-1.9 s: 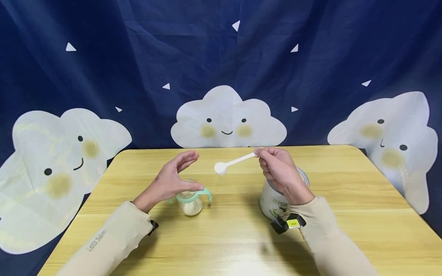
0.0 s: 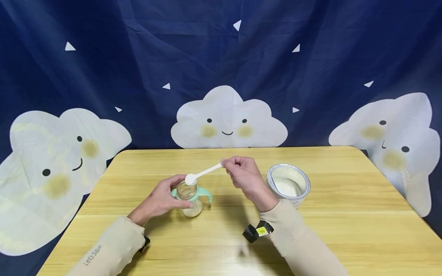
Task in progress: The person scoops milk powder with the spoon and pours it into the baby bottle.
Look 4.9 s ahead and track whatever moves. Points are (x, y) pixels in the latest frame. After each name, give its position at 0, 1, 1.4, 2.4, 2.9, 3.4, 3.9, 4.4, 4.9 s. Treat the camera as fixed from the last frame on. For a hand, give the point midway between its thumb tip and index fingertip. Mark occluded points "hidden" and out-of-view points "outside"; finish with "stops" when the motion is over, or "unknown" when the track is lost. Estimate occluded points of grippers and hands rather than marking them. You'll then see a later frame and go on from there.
white plastic measuring spoon: (205, 172) (202, 181) (202, 181) (200, 182) (200, 182) (201, 183) (203, 178) (211, 175) (220, 172)
left hand: (191, 192) (191, 192) (191, 192) (191, 192) (191, 193) (191, 192) (191, 189) (195, 186) (198, 183)
right hand: (223, 166) (217, 176) (216, 176) (213, 179) (214, 178) (216, 177) (219, 173) (228, 169) (238, 167)

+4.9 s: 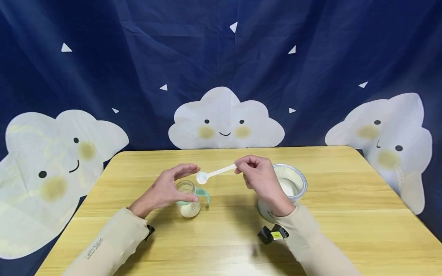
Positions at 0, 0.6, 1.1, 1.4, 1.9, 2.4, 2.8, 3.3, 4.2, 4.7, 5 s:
white plastic measuring spoon: (218, 172) (231, 168) (244, 168) (252, 167) (263, 165) (270, 164) (278, 163) (285, 164) (294, 167) (293, 172) (292, 175)
left hand: (196, 183) (205, 183) (213, 183) (220, 184) (229, 185) (237, 184) (244, 184) (251, 186) (265, 186) (274, 187) (276, 187)
right hand: (235, 166) (248, 163) (263, 163) (271, 162) (283, 160) (291, 159) (298, 158) (305, 159) (314, 160) (311, 165) (308, 167)

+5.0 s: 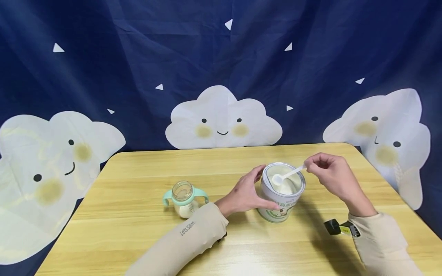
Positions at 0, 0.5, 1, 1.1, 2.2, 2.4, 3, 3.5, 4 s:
right hand: (307, 165) (301, 171) (300, 176) (301, 178) (305, 169) (308, 169) (312, 170) (313, 170) (316, 166)

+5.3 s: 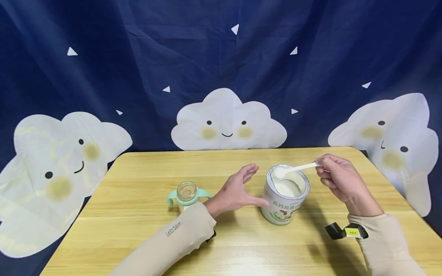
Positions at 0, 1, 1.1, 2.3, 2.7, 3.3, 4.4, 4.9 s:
white plastic measuring spoon: (296, 169) (281, 165) (279, 165) (261, 166) (252, 165) (239, 166) (222, 168) (215, 170)
left hand: (262, 184) (248, 178) (246, 177) (226, 174) (217, 172) (202, 172) (191, 183) (190, 187)
right hand: (316, 164) (301, 161) (299, 161) (280, 162) (271, 161) (257, 162) (238, 163) (231, 165)

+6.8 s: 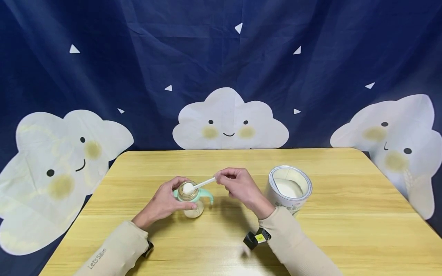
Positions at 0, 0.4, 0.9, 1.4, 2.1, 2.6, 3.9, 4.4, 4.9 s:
white plastic measuring spoon: (202, 184) (201, 185) (201, 182) (202, 184) (205, 179) (211, 175) (231, 165) (246, 162) (258, 161)
left hand: (193, 196) (193, 196) (192, 196) (192, 196) (191, 189) (192, 186) (206, 181) (214, 178) (222, 178)
right hand: (214, 180) (214, 180) (216, 180) (216, 180) (220, 175) (228, 172) (250, 163) (265, 161) (277, 159)

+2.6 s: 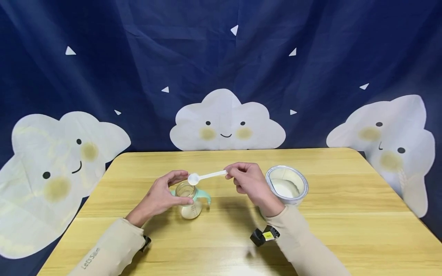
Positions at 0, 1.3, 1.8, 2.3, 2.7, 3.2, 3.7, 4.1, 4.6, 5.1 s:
white plastic measuring spoon: (209, 176) (228, 166) (243, 163) (254, 161) (262, 162) (271, 163) (279, 164) (287, 165) (294, 168) (297, 171)
left hand: (189, 188) (203, 182) (211, 179) (219, 179) (225, 177) (236, 177) (247, 181) (255, 185) (264, 186) (271, 185)
right hand: (225, 172) (247, 164) (261, 162) (273, 160) (282, 161) (291, 161) (300, 162) (308, 162) (314, 165) (318, 168)

